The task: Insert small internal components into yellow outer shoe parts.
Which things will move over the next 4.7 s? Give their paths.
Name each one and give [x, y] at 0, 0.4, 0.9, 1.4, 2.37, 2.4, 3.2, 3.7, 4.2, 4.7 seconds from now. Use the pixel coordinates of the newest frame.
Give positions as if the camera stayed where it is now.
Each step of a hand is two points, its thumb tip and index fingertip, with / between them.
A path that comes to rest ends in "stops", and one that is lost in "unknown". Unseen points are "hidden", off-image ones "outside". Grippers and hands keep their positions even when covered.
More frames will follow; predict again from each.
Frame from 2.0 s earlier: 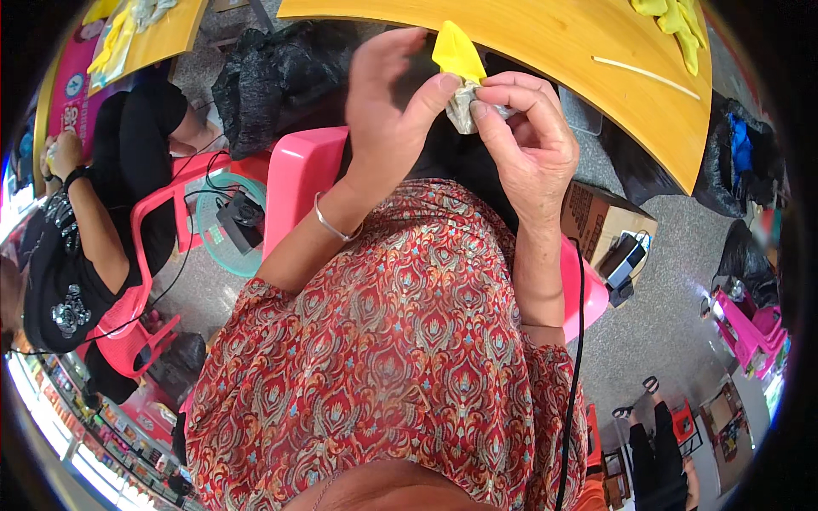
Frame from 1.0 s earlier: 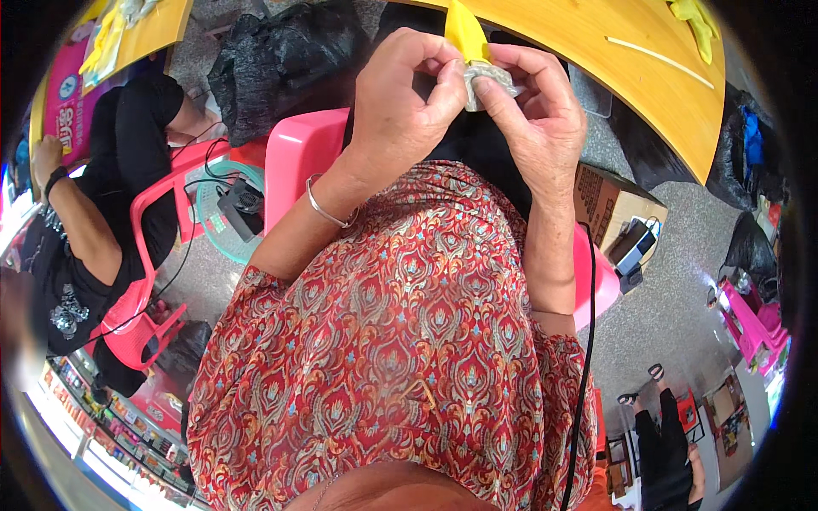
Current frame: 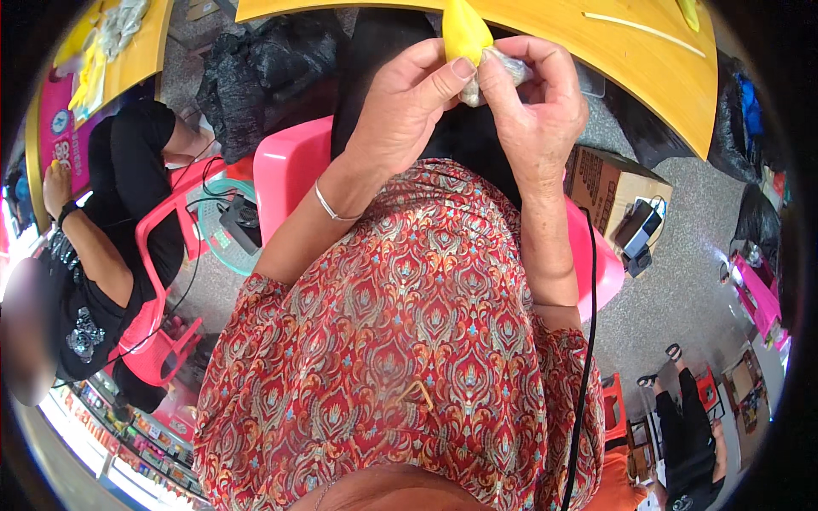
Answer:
yellow fabric shoe shell: [465, 34] [418, 33] [422, 47] [423, 32] [438, 43] [442, 40] [462, 42] [462, 54] [451, 57] [470, 53]
gray fabric insert: [496, 74] [451, 80] [448, 90] [436, 89] [464, 87] [465, 86] [464, 88] [459, 92] [463, 92] [467, 93]
left hand: [461, 61]/[480, 47] [425, 57]/[442, 32] [441, 81]/[449, 59] [408, 43]/[451, 25] [445, 72]/[452, 32] [447, 71]/[454, 32] [457, 75]/[443, 49] [440, 68]/[442, 61] [444, 82]/[445, 77] [440, 65]/[445, 47]
right hand: [489, 59]/[503, 47] [444, 99]/[447, 60] [463, 93]/[446, 63] [453, 104]/[449, 68] [473, 84]/[459, 57] [474, 82]/[463, 54] [469, 85]/[463, 61] [460, 80]/[471, 50] [458, 84]/[455, 50] [477, 71]/[482, 51]

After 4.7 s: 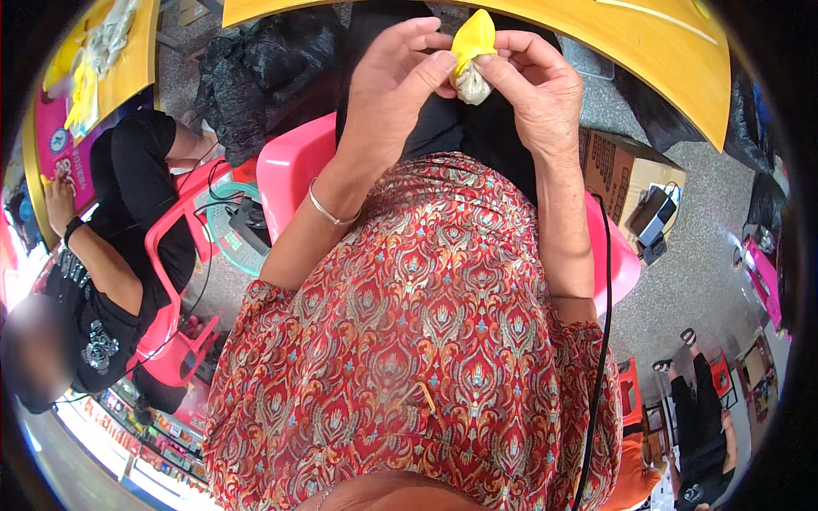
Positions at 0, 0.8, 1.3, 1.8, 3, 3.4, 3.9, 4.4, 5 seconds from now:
yellow fabric shoe shell: [473, 42] [412, 46] [404, 48] [419, 48] [423, 48] [438, 56] [446, 59] [452, 52] [444, 37]
gray fabric insert: [472, 84] [457, 78] [437, 77] [460, 59] [462, 65] [477, 72] [483, 69] [482, 60] [466, 65]
left hand: [441, 57]/[445, 37] [428, 57]/[438, 27] [373, 32]/[426, 4] [426, 51]/[456, 23] [431, 53]/[449, 14] [456, 89]/[462, 35] [477, 90]/[455, 30] [456, 64]/[468, 44] [438, 65]/[431, 58]
right hand: [481, 60]/[485, 39] [446, 93]/[440, 52] [425, 113]/[424, 69] [460, 87]/[440, 53] [458, 87]/[444, 47] [471, 83]/[459, 43] [469, 80]/[464, 46] [469, 65]/[479, 39] [471, 70]/[467, 36]

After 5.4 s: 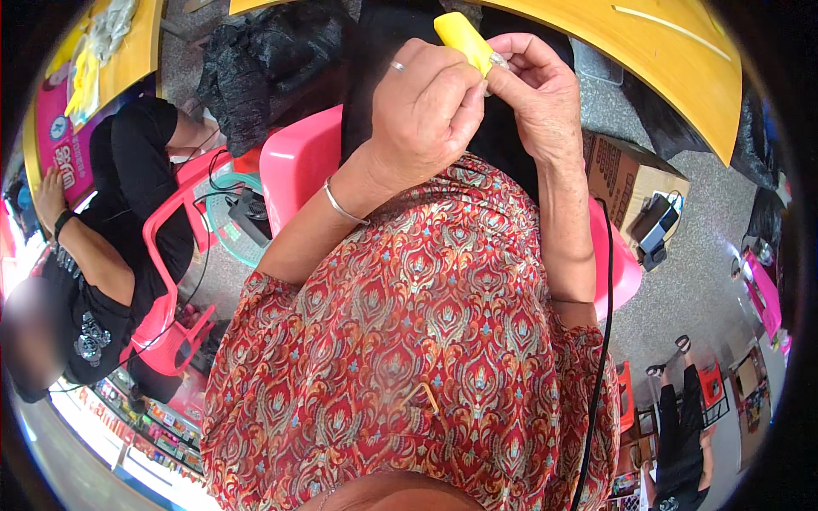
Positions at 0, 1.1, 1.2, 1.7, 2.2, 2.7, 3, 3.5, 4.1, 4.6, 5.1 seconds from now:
yellow fabric shoe shell: [465, 42] [463, 57] [464, 60] [457, 61] [462, 63] [461, 62] [459, 63] [462, 62] [482, 58] [472, 60] [474, 63]
gray fabric insert: [497, 61] [486, 74] [486, 74] [480, 70] [476, 79] [479, 80] [479, 85] [490, 64] [500, 53] [487, 73] [494, 80]
left hand: [475, 83]/[476, 76] [452, 47]/[481, 32] [451, 53]/[480, 37] [431, 41]/[462, 26] [448, 48]/[477, 32] [446, 26]/[474, 25] [448, 25]/[475, 14] [445, 17]/[477, 14] [473, 60]/[494, 41] [466, 61]/[488, 39] [477, 69]/[489, 50]
right hand: [480, 67]/[485, 43] [475, 70]/[486, 47] [478, 71]/[492, 50] [493, 71]/[490, 46] [471, 78]/[484, 52] [478, 73]/[485, 50] [487, 67]/[482, 44] [480, 71]/[478, 44] [496, 50]/[501, 43] [506, 65]/[497, 48] [492, 59]/[499, 49]

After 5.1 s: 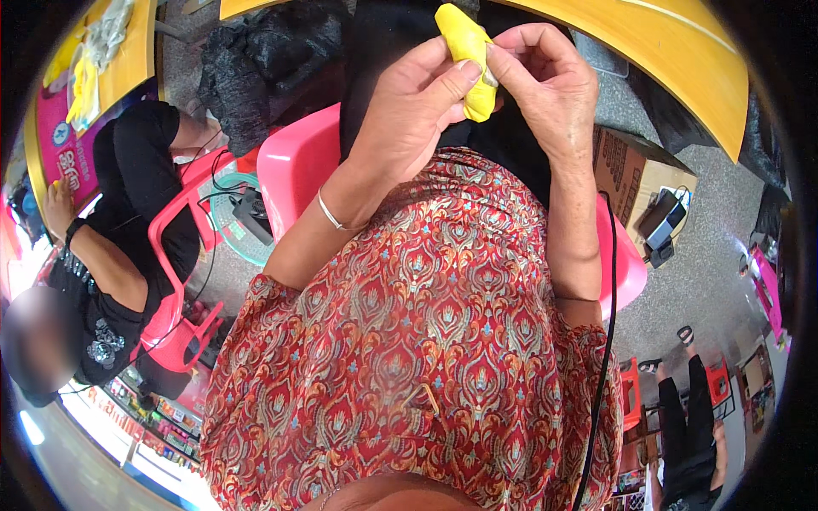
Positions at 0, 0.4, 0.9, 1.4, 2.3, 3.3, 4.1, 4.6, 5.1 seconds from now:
yellow fabric shoe shell: [469, 57] [466, 67] [467, 60] [464, 56] [438, 34] [429, 26] [440, 26] [445, 28] [444, 19]
gray fabric insert: [491, 74] [486, 73] [483, 65] [484, 61] [466, 42] [465, 41] [476, 22] [479, 29] [475, 13]
left hand: [471, 64]/[484, 43] [458, 46]/[484, 41] [456, 53]/[475, 36] [470, 73]/[462, 39] [407, 16]/outside outside [407, 5]/outside [414, 6]/outside [427, 6]/outside
right hand: [488, 53]/[496, 42] [532, 87]/[556, 43] [511, 71]/[527, 30] [483, 61]/[479, 15] [468, 81]/[469, 41] [451, 70]/[447, 27] [474, 59]/[478, 36] [468, 64]/[474, 43] [432, 94]/[440, 6]

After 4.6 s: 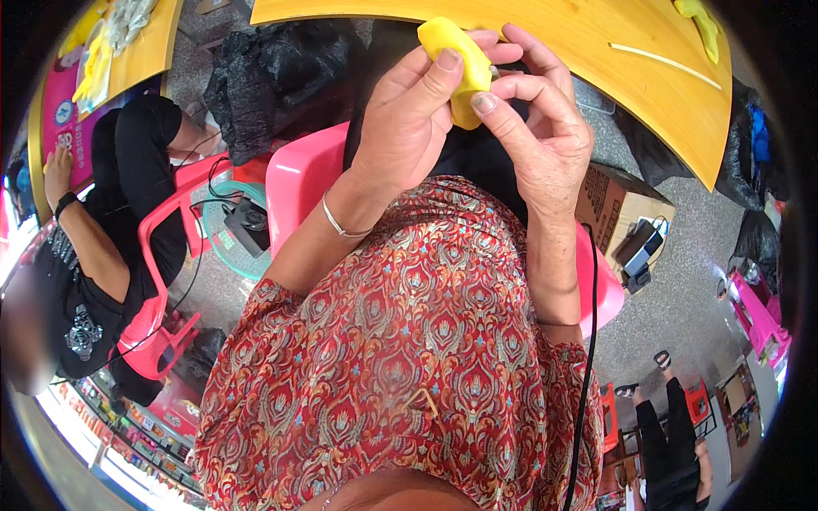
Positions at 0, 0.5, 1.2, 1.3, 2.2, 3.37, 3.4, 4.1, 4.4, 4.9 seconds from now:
yellow fabric shoe shell: [464, 68] [465, 60] [449, 58] [454, 62] [446, 83] [456, 88] [455, 84] [461, 84] [465, 76] [460, 75]
gray fabric insert: [493, 72] [493, 58] [494, 76] [503, 79] [474, 104] [477, 132] [474, 130] hidden hidden hidden
left hand: [443, 45]/[490, 37] [455, 47]/[494, 36] [462, 57]/[500, 33] [474, 72]/[510, 40] [413, 33]/[496, 36] [481, 81]/[510, 46] [484, 86]/[513, 49] [449, 49]/[498, 44] [480, 82]/[494, 49] [468, 51]/[501, 36]
right hand: [479, 102]/[487, 84] [447, 127]/[464, 48] [439, 164]/[456, 64] [438, 175]/[458, 64] [475, 128]/[491, 82] [459, 159]/[468, 89] [457, 158]/[466, 86] [462, 153]/[472, 87] [445, 164]/[464, 83] [457, 155]/[471, 69]

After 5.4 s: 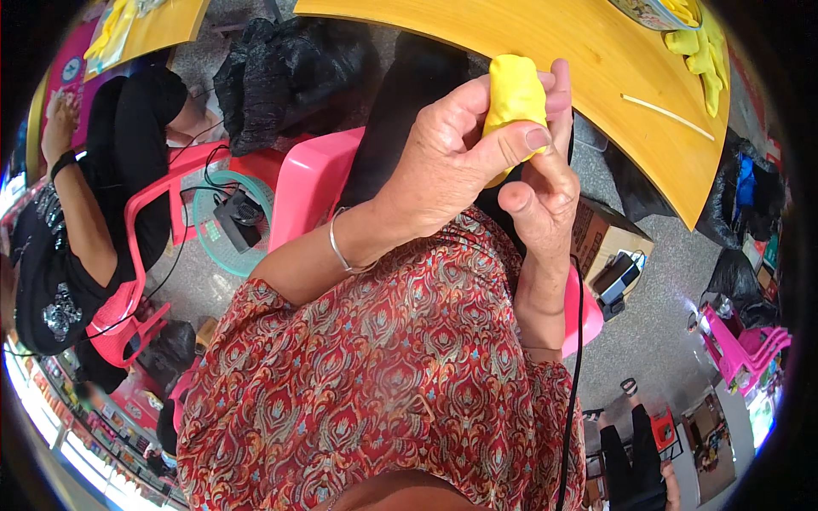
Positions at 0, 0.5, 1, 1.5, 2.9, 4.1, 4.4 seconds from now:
yellow fabric shoe shell: [514, 110] [491, 101] [496, 115] [473, 105] [478, 93] [494, 105] [493, 124]
left hand: [546, 134]/[550, 89] [491, 55]/[527, 54] [515, 101]/[541, 82] [481, 47]/[517, 66] [452, 40]/[507, 50] [504, 106]/[538, 78] [508, 135]/[535, 102]
right hand: [499, 217]/[506, 102] [495, 183]/[488, 88] [475, 228]/[476, 109] [490, 167]/[502, 107] [483, 141]/[512, 112] [499, 148]/[518, 127] [519, 145]/[525, 119]

